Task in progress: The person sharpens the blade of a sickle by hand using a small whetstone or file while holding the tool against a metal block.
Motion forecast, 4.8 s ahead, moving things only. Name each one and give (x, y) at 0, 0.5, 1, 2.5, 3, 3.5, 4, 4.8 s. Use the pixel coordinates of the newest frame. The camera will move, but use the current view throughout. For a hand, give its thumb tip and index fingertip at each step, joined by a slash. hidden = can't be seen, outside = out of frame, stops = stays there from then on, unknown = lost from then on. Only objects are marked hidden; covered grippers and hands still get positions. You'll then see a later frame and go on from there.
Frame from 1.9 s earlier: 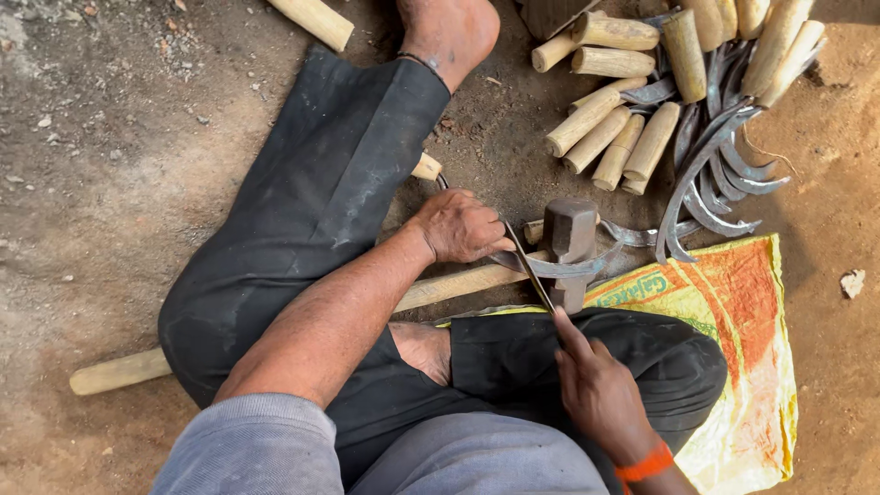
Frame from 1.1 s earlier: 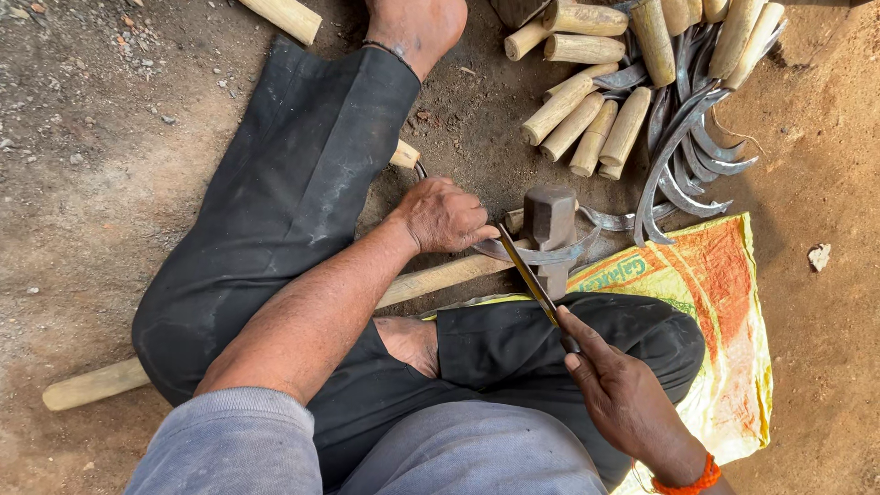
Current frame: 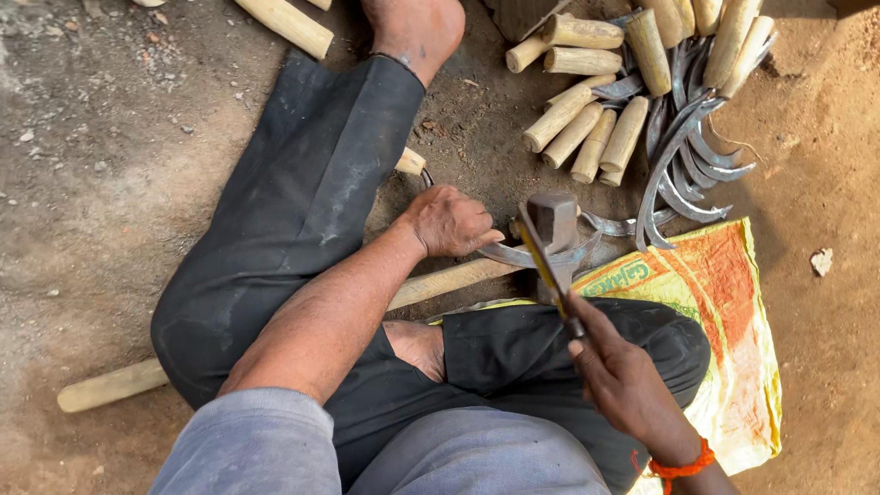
flat metal file with wooden handle: (551, 276) (537, 288) (535, 289) (514, 241) (536, 278) (537, 286) (512, 250) (521, 265)
right hand: (567, 342)/(569, 286) (555, 356)/(558, 301) (553, 357)/(555, 305) (540, 309)/(537, 261) (553, 337)/(552, 289) (553, 349)/(553, 299) (536, 319)/(535, 273) (536, 325)/(536, 279)

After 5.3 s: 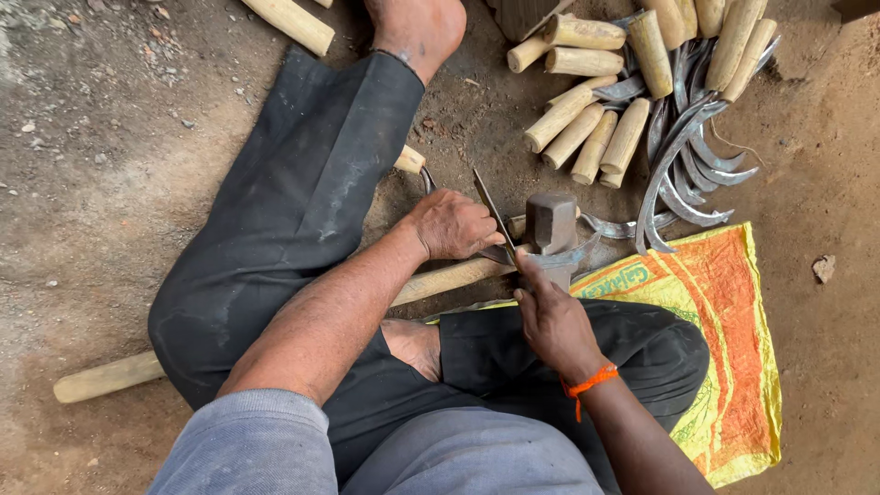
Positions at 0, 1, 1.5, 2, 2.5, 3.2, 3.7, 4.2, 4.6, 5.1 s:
flat metal file with wooden handle: (505, 232) (529, 286) (569, 264) (508, 229) (521, 251) (509, 237) (509, 244) (529, 285) (528, 285) (530, 292)
right hand: (522, 302)/(524, 258) (542, 347)/(544, 294) (580, 334)/(588, 282) (532, 294)/(531, 249) (542, 320)/(542, 275) (531, 311)/(534, 266) (530, 315)/(532, 268) (546, 347)/(547, 296) (542, 345)/(544, 295) (539, 341)/(540, 294)

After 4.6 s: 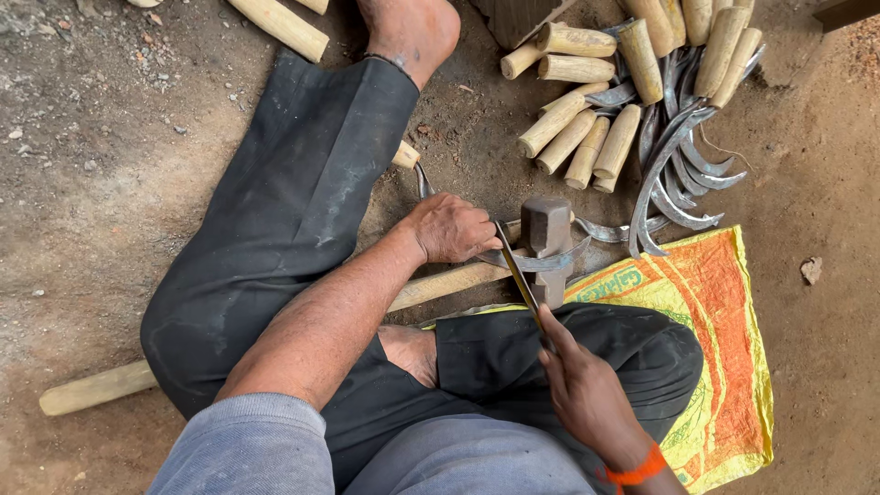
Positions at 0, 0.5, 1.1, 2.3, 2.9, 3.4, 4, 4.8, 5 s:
flat metal file with wooden handle: (527, 289) (529, 295) (504, 243) (539, 279) (515, 241) (530, 274) (518, 248) (518, 258) (523, 271)
right hand: (540, 348)/(542, 299) (537, 344)/(538, 298) (534, 306)/(537, 259) (556, 336)/(555, 291) (537, 313)/(538, 269) (548, 332)/(547, 286) (537, 315)/(541, 271) (535, 322)/(538, 278) (536, 332)/(539, 285)

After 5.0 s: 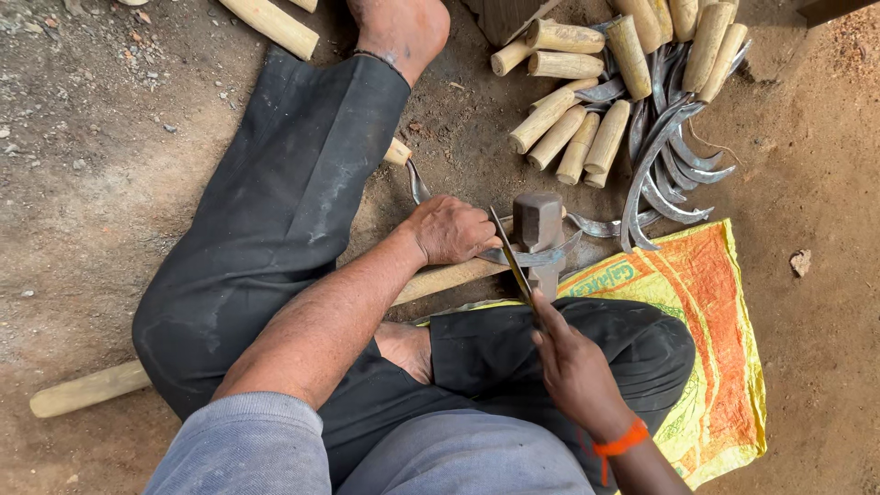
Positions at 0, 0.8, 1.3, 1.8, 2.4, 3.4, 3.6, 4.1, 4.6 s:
flat metal file with wooden handle: (521, 276) (577, 292) (543, 288) (514, 286) (522, 272) (501, 284) (481, 246) (478, 235) (490, 242)
curved sickle with wooden handle: (490, 254) (486, 253) (480, 262) (480, 251) stops
left hand: (496, 245)/(478, 237) (479, 265)/(452, 229) (472, 236)/(451, 217) (475, 234)/(449, 223) (474, 233)/(449, 225) (472, 243)/(445, 237) (473, 242)/(448, 235) (473, 239)/(447, 232) (480, 238)/(448, 230)
right hand: (537, 336)/(538, 290) (571, 372)/(597, 311) (557, 362)/(567, 299) (531, 341)/(529, 288) (544, 331)/(543, 281) (515, 341)/(516, 292) (499, 310)/(501, 268) (502, 290)/(503, 245) (513, 308)/(512, 262)

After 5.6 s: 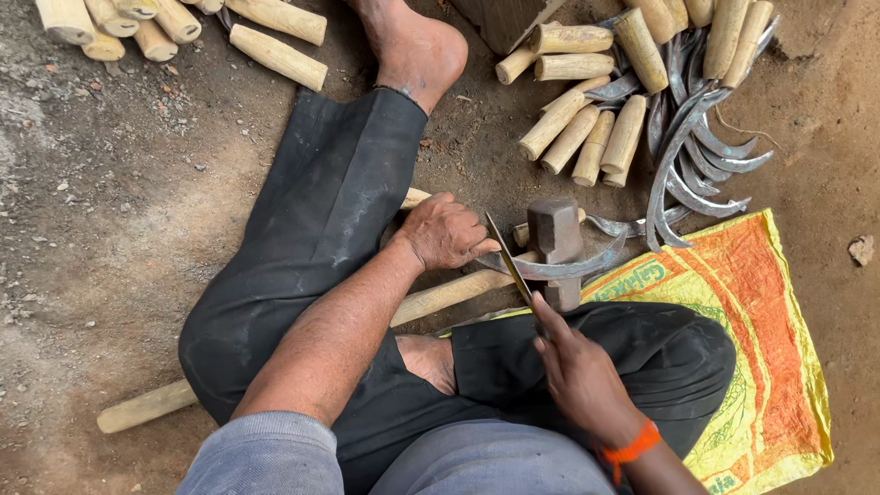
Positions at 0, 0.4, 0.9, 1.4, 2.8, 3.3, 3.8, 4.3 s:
flat metal file with wooden handle: (520, 279) (517, 277) (531, 303) (522, 278) (521, 282) (499, 251) (498, 255) (525, 238)
right hand: (537, 340)/(537, 291) (534, 338)/(535, 289) (545, 360)/(547, 308) (536, 336)/(538, 289) (539, 336)/(536, 288) (523, 316)/(522, 274) (523, 325)/(523, 280) (545, 309)/(547, 257)

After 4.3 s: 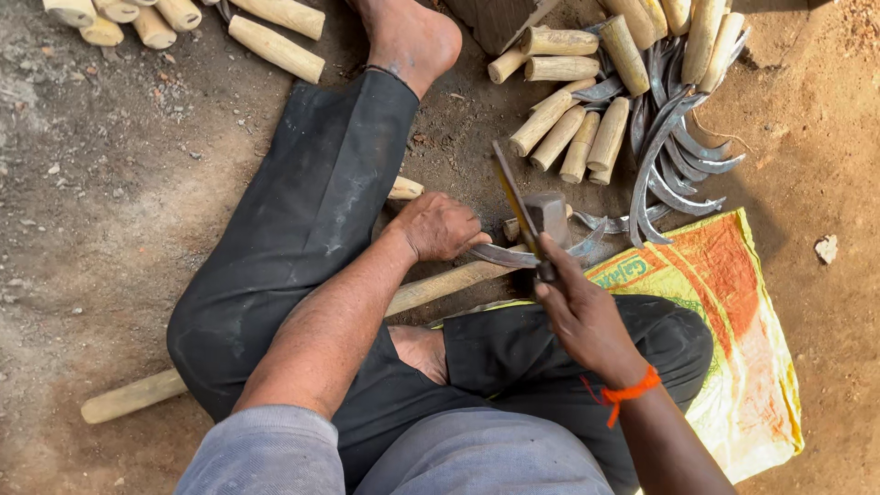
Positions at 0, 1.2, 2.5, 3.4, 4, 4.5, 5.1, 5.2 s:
flat metal file with wooden handle: (525, 223) (529, 290) (526, 285) (517, 267) (516, 249) (507, 227) (542, 291) (528, 268)
left hand: (488, 241)/(464, 235) (494, 247)/(469, 240) (493, 242)/(470, 234) (494, 244)/(472, 236) (501, 241)/(483, 235) stops
right hand: (542, 293)/(546, 243) (545, 341)/(542, 293) (541, 344)/(541, 297) (532, 325)/(532, 281) (538, 311)/(536, 265) (527, 297)/(527, 251) (557, 354)/(558, 301) (546, 329)/(546, 282)

